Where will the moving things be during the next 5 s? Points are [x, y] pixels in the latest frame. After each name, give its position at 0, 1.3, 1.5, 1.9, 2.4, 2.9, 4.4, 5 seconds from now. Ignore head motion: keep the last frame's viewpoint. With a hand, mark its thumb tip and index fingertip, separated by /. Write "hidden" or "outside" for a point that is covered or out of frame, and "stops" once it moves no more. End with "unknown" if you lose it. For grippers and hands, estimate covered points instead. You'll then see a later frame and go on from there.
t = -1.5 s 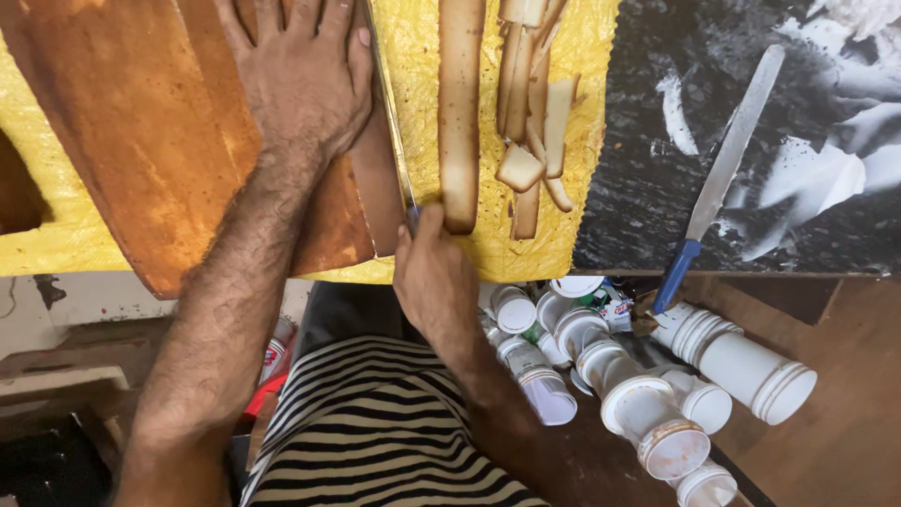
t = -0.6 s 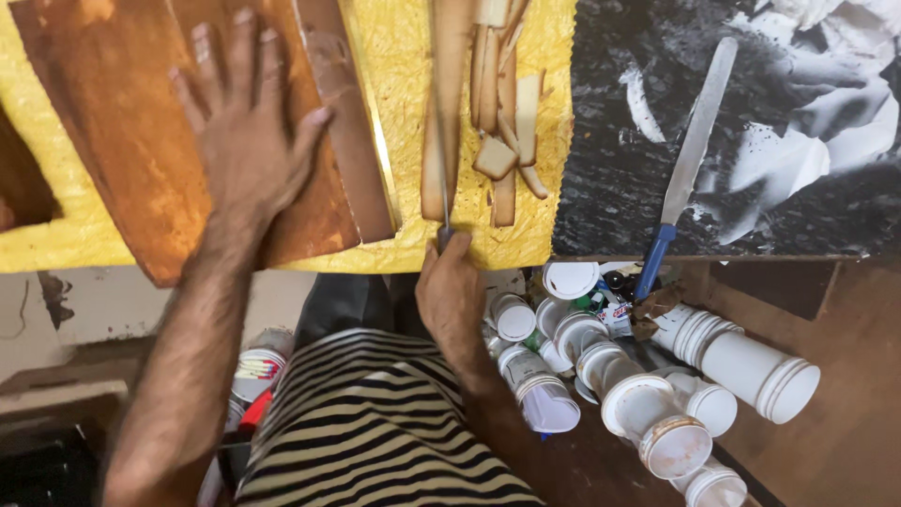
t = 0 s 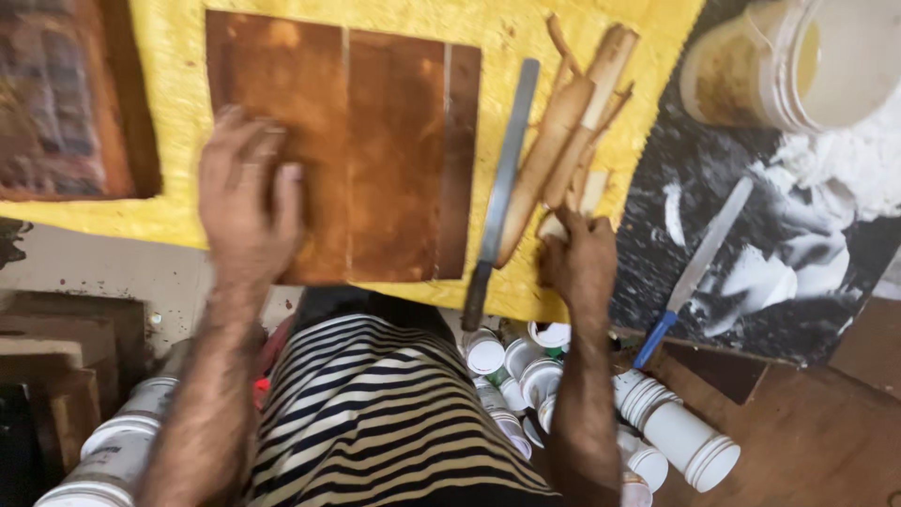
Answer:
square brown layered cake on gold board: [342, 155] [342, 155] [342, 155] [342, 155] [342, 155] [342, 155] [358, 151] [360, 150]
small square cake scrap: [553, 227] [416, 1] [430, 38] hidden hidden hidden hidden hidden
left hand: [290, 171]/[277, 144] [434, 122]/[414, 67] [431, 117]/[411, 70] [444, 96]/[409, 59] [436, 98]/[428, 53] [424, 102]/[428, 49] [344, 82]/[332, 13] [291, 99]/[214, 12]
right hand: [549, 240]/[563, 209] [435, 40]/[437, 33] [433, 70]/[429, 61] [445, 29]/[436, 28] [421, 156]/[452, 87] [452, 128]/[461, 78] [468, 83]/[484, 29] [457, 92]/[475, 43]

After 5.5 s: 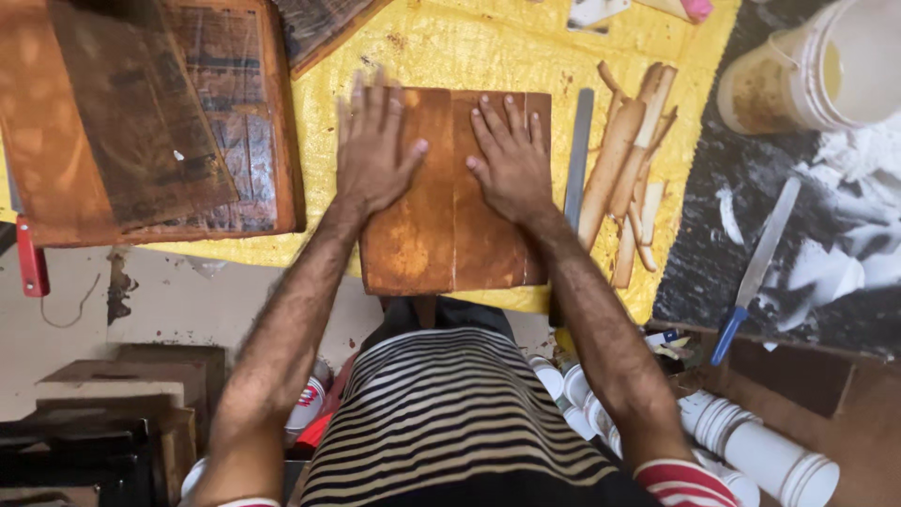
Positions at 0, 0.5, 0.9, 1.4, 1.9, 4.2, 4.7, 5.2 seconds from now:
square brown layered cake on gold board: [450, 193] [443, 173] [437, 182] [423, 200] [470, 200] [483, 210] stops
long knife with dark handle: [574, 190] [574, 190] [564, 217] [599, 233] [613, 231] [594, 243] [597, 240] [593, 247]
left hand: [419, 139]/[383, 82] [345, 258]/[364, 268] [318, 222]/[377, 206] [341, 260]/[387, 226] [504, 302]/[525, 280] unknown
right hand: [474, 156]/[485, 107] [558, 303]/[586, 273] [559, 310]/[568, 291] [591, 313]/[607, 315] [600, 315]/[623, 313] [586, 299]/[602, 297] [586, 306]/[603, 302] [584, 310]/[600, 308]

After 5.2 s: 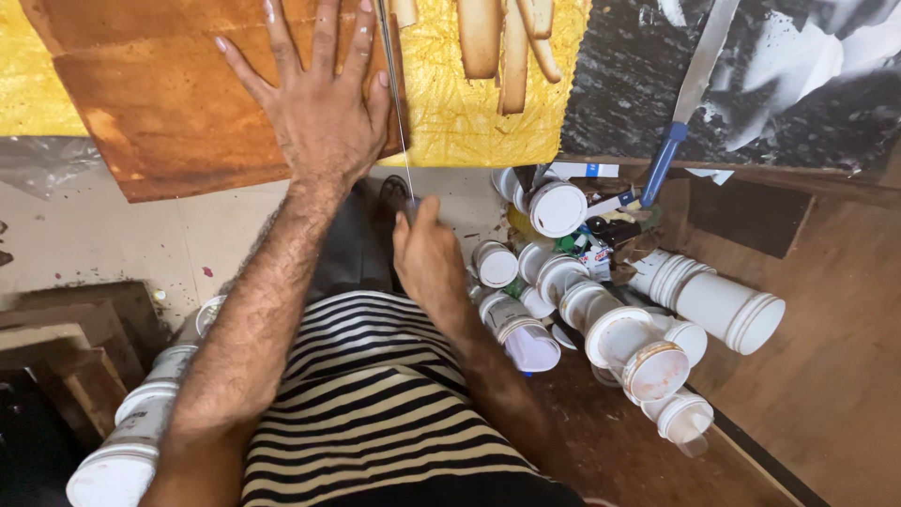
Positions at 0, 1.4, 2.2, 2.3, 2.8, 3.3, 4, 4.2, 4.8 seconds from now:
square brown layered cake on gold board: [225, 63] [225, 63] [225, 63] [225, 63] [225, 63] [225, 63] [242, 48] [254, 48] [169, 17]
long knife with dark handle: [398, 113] [409, 58] [464, 93] [453, 107] [415, 82] [417, 61] [455, 52] [457, 46] [450, 38]
narrow pale cake strip with dark crust: hidden [463, 96] [476, 110] [478, 81] stops
left hand: [376, 74]/[365, 9] outside outside unknown
right hand: [395, 205]/[421, 201] [415, 171]/[434, 168] [446, 197]/[463, 192] [441, 199]/[457, 191] [421, 186]/[446, 169] [424, 191]/[446, 183] [442, 173]/[450, 180] [444, 173]/[452, 186] [439, 174]/[454, 173]

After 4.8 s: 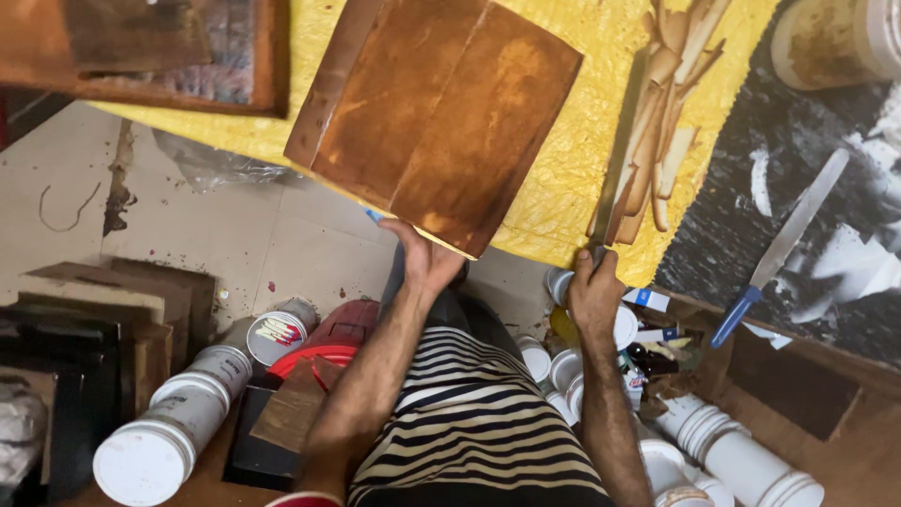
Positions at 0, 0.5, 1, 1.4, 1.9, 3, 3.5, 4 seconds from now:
square brown layered cake on gold board: [434, 110] [516, 113] stops
long knife with dark handle: [619, 155] [605, 159] [593, 155] [594, 146] [591, 165] [580, 184] [576, 170] [575, 158]
left hand: [389, 224]/[451, 189] [537, 252]/[539, 238] [605, 105]/[609, 60] [598, 101]/[598, 72] [594, 108]/[595, 84] [596, 138]/[601, 100] [600, 139]/[604, 95] [603, 147]/[608, 99]
right hand: [583, 253]/[592, 255] [576, 248]/[590, 251] [570, 238]/[588, 237] [573, 228]/[590, 232] [572, 222]/[589, 225] [564, 246]/[583, 245] [559, 247]/[579, 245] [565, 238]/[583, 236]

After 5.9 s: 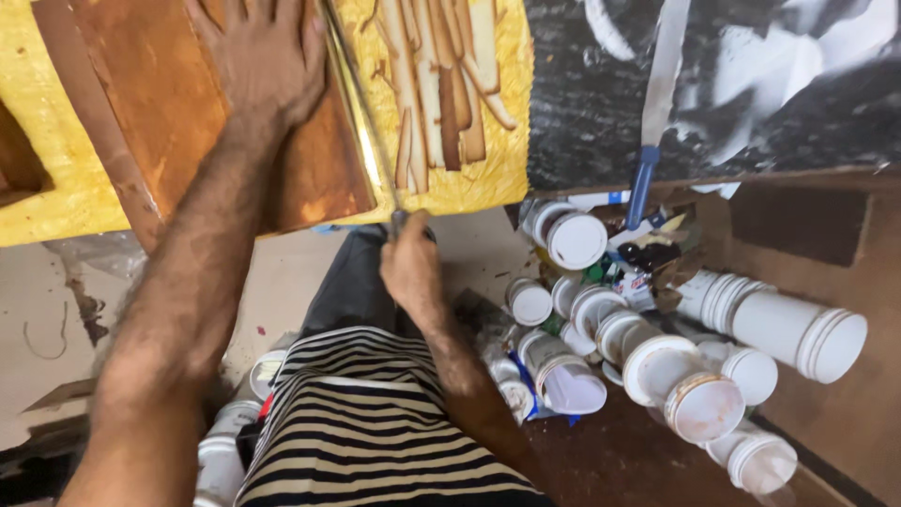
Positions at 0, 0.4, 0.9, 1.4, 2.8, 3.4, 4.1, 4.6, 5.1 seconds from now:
square brown layered cake on gold board: [211, 92] [211, 92] [269, 141] [278, 152] [185, 128] [176, 143] outside [140, 103] [141, 157]
long knife with dark handle: [363, 113] [316, 131] [223, 167] stops
left hand: [313, 40]/outside [348, 212]/[308, 151] [138, 164]/[40, 98] [151, 116]/[68, 65] outside/[65, 188] outside/[47, 182] outside [3, 199]/[102, 168] [77, 271]/[98, 252]
right hand: [393, 234]/[422, 211] [371, 219]/[402, 185] [307, 103]/[337, 46] [284, 106]/[312, 36] [283, 124]/[298, 73] outside [179, 120]/[176, 85] [182, 35]/outside [194, 170]/[191, 122]

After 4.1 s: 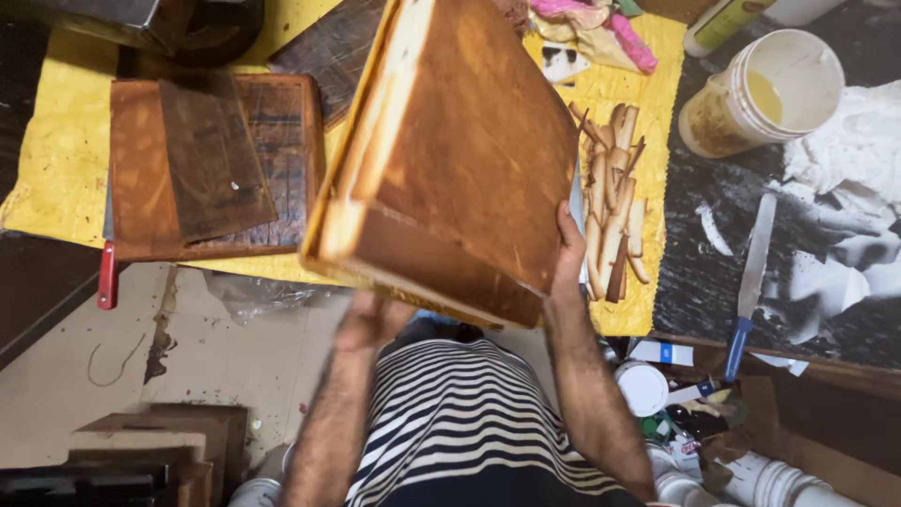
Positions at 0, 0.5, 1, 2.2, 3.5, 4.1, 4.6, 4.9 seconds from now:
square brown layered cake on gold board: [458, 162] [456, 191] [452, 223] stops
short pale cake strip: [636, 227] [636, 227] [636, 227] [636, 227] [688, 244] [474, 377] [484, 349] [568, 343]
palette knife with blue handle: [750, 282] [750, 282] [750, 282] [750, 282] [750, 282] [750, 282] [742, 279] [782, 279]
left hand: [337, 305]/[400, 244] [361, 235]/[408, 227] [400, 290]/[397, 282] [467, 220]/[448, 171] [396, 314]/[379, 294] [445, 360]/[461, 344] [490, 380]/[495, 328] [560, 347]/[573, 313]
right hand: [567, 202]/[538, 184] [531, 159]/[536, 138] [505, 236]/[516, 207] [617, 254]/[629, 238] [698, 243]/[710, 234] [488, 366]/[495, 346] [714, 322]/[748, 307] [766, 337]/[789, 310]

